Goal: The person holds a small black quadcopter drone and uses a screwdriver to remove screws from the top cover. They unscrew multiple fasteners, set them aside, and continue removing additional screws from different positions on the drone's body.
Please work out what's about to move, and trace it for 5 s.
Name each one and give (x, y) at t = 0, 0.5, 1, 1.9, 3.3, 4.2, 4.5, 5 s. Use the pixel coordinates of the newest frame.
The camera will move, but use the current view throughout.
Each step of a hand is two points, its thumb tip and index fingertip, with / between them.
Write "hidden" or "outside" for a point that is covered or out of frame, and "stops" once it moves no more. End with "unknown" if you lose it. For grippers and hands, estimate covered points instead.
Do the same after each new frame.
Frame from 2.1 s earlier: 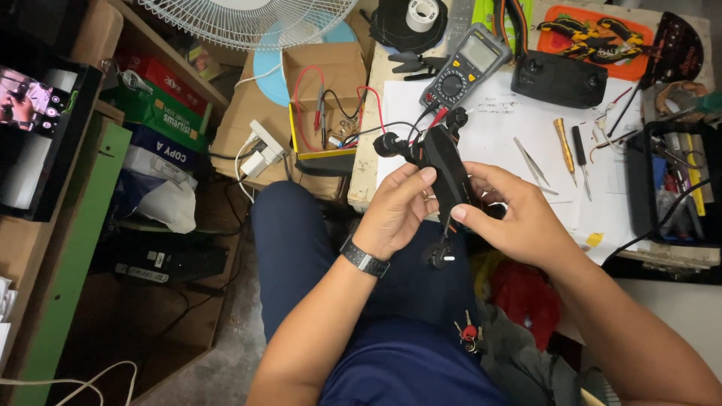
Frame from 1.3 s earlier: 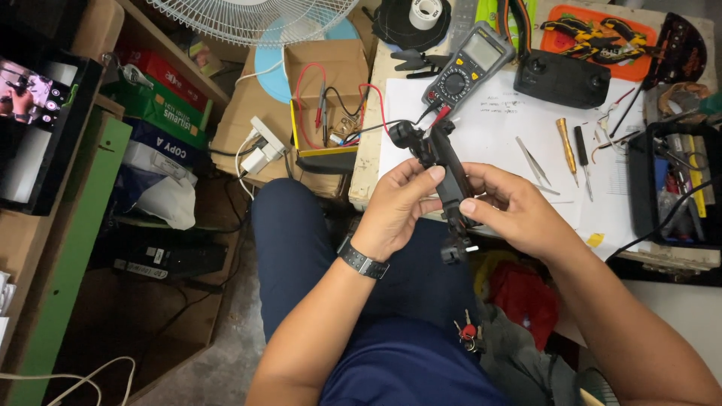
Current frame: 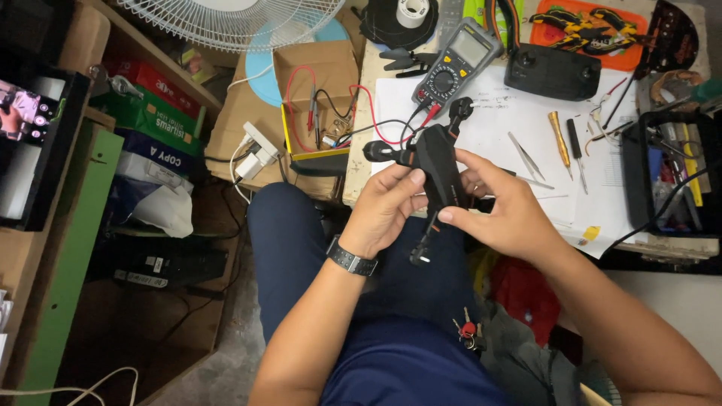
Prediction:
small black quadcopter drone: (438, 173) (437, 173) (444, 171) (441, 182) (451, 198) (462, 176) (452, 178) (454, 174)
left hand: (422, 176)/(429, 166) (416, 175)/(426, 169) (443, 182)/(448, 165) (447, 193)/(438, 176) (439, 215)/(439, 196) (469, 180)/(452, 177) (447, 186)/(439, 181) (455, 177)/(446, 172)
right hand: (442, 216)/(453, 151) (442, 216)/(452, 152) (450, 208)/(454, 159) (454, 221)/(458, 174) (471, 184)/(473, 182) (572, 126)/(566, 115) (592, 137)/(583, 123) (558, 146)/(563, 132)

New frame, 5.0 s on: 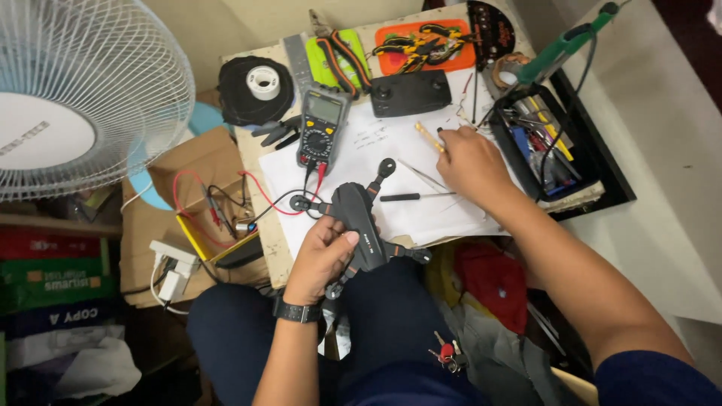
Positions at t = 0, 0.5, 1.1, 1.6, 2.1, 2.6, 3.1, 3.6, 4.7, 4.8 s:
small black quadcopter drone: (358, 226) (359, 232) (352, 230) (346, 227) (330, 250) (338, 244) (360, 234) (361, 226) stops
gold precision screwdriver: (432, 140) (399, 127) (374, 133) (397, 125) (373, 141) (374, 134) (405, 128) (418, 135) (361, 188) (364, 189)
left hand: (359, 229)/(350, 226) (366, 236)/(351, 228) (358, 249)/(355, 211) (337, 245)/(335, 216) (343, 247)/(338, 223) (356, 255)/(318, 221) (374, 247)/(359, 216) (373, 234)/(358, 209) (365, 226)/(346, 192) (365, 227)/(344, 191)
right hand: (441, 154)/(441, 139) (396, 140)/(393, 135) (380, 138)/(382, 135) (395, 136)/(391, 133) (377, 144)/(376, 144) (382, 142)/(384, 139) (402, 135)/(405, 138) (423, 156)/(420, 160) (367, 196)/(365, 193) (366, 198)/(364, 194)

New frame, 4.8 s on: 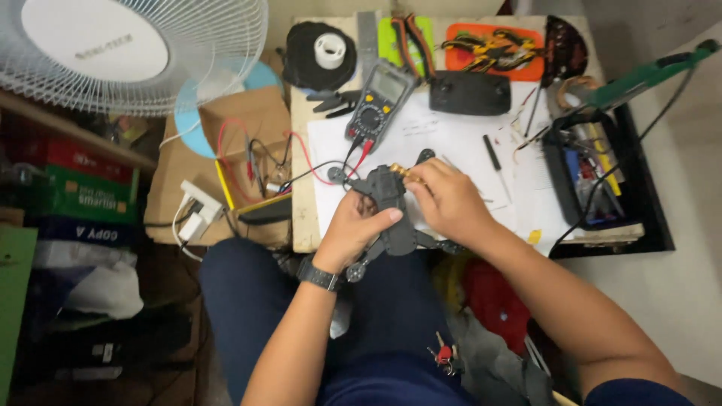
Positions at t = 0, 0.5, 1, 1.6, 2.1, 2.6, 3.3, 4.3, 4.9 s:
gold precision screwdriver: (408, 174) (407, 176) (426, 151) (430, 182) (424, 183) (413, 181) (410, 181) stops
right hand: (409, 183)/(407, 179) (411, 183)/(408, 181) (439, 167)/(425, 158) (423, 191)/(436, 153) (419, 190)/(423, 162) (413, 183)/(401, 160) (412, 180)/(403, 157) (413, 181)/(404, 158) (410, 183)/(401, 165)

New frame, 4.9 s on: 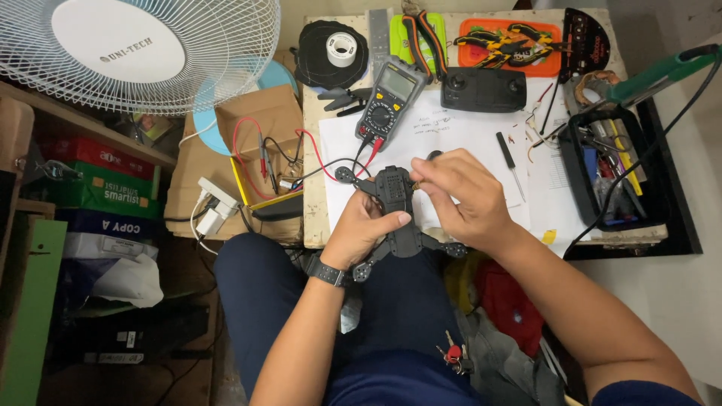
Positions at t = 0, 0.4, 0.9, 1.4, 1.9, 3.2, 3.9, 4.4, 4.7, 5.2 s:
small black quadcopter drone: (398, 210) (397, 212) (392, 207) (383, 202) (391, 208) (399, 218) (400, 219) stops
gold precision screwdriver: (417, 184) (416, 186) (454, 154) (473, 135) (441, 128) (389, 191) (388, 192) (418, 173) (400, 182) (390, 188)
left hand: (411, 213)/(400, 172) (410, 216)/(399, 175) (400, 202)/(392, 172) (390, 199)/(384, 179) (401, 212)/(383, 174) (405, 209)/(403, 186) (404, 216)/(401, 189) (410, 222)/(406, 178) (410, 222)/(405, 175) (407, 224)/(402, 181)
right hand: (420, 181)/(411, 163) (415, 185)/(409, 162) (451, 158)/(469, 110) (466, 141)/(460, 135) (443, 132)/(443, 133) (391, 188)/(391, 190) (389, 190)/(387, 193) (409, 182)/(402, 168) (399, 186)/(398, 150) (388, 192)/(379, 167)

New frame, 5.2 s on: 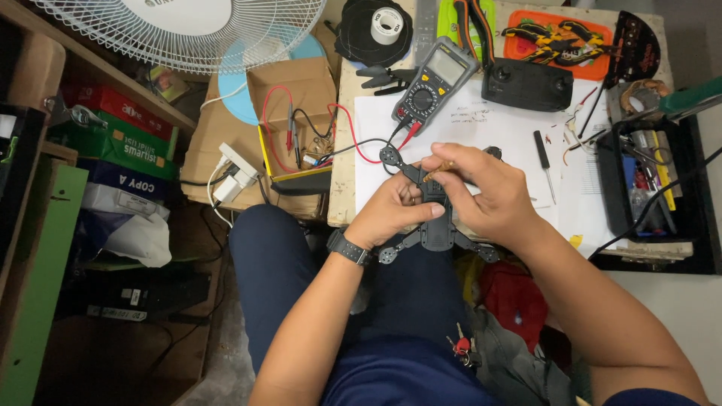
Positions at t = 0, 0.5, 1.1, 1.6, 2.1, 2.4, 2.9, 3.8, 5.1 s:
small black quadcopter drone: (435, 206) (435, 206) (435, 206) (436, 206) (436, 208) (437, 208) (433, 209) (412, 188) (423, 183)
gold precision screwdriver: (440, 170) (433, 173) (433, 177) (435, 176) (434, 178) (436, 178) (432, 179) (521, 113) (499, 130)
left hand: (437, 212)/(436, 168) (433, 209)/(431, 176) (441, 205)/(439, 168) (444, 206)/(442, 169) (433, 209)/(433, 202) (435, 208)/(432, 196) (430, 211)/(429, 187) (425, 190)/(407, 162) (429, 185)/(417, 151)
right hand: (436, 175)/(434, 148) (432, 169)/(421, 146) (433, 170)/(424, 147) (434, 173)/(424, 145) (426, 180)/(430, 146) (428, 180)/(429, 148) (433, 176)/(426, 154) (507, 119)/(511, 110) (494, 131)/(489, 132)

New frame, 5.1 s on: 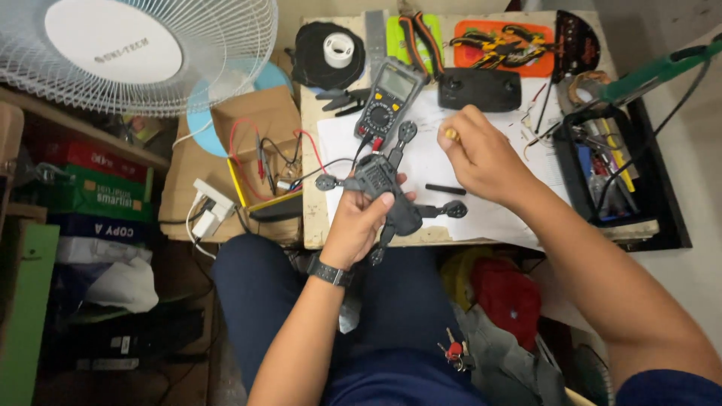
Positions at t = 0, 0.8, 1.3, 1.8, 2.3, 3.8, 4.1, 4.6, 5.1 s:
gold precision screwdriver: (452, 135) (430, 218) (431, 216) (437, 224) (455, 195) (432, 213) (432, 213) (430, 209) (427, 207)
left hand: (394, 196)/(378, 165) (385, 193)/(379, 180) (386, 191)/(378, 175) (387, 188)/(380, 171) (392, 192)/(397, 185) (392, 191)/(382, 173) stops
right hand: (448, 137)/(443, 138) (429, 205)/(424, 210) (434, 204)/(424, 208) (428, 210)/(422, 211) (445, 207)/(459, 161) (433, 209)/(418, 195) (434, 210)/(417, 195) (427, 214)/(418, 194) (426, 212)/(422, 192)

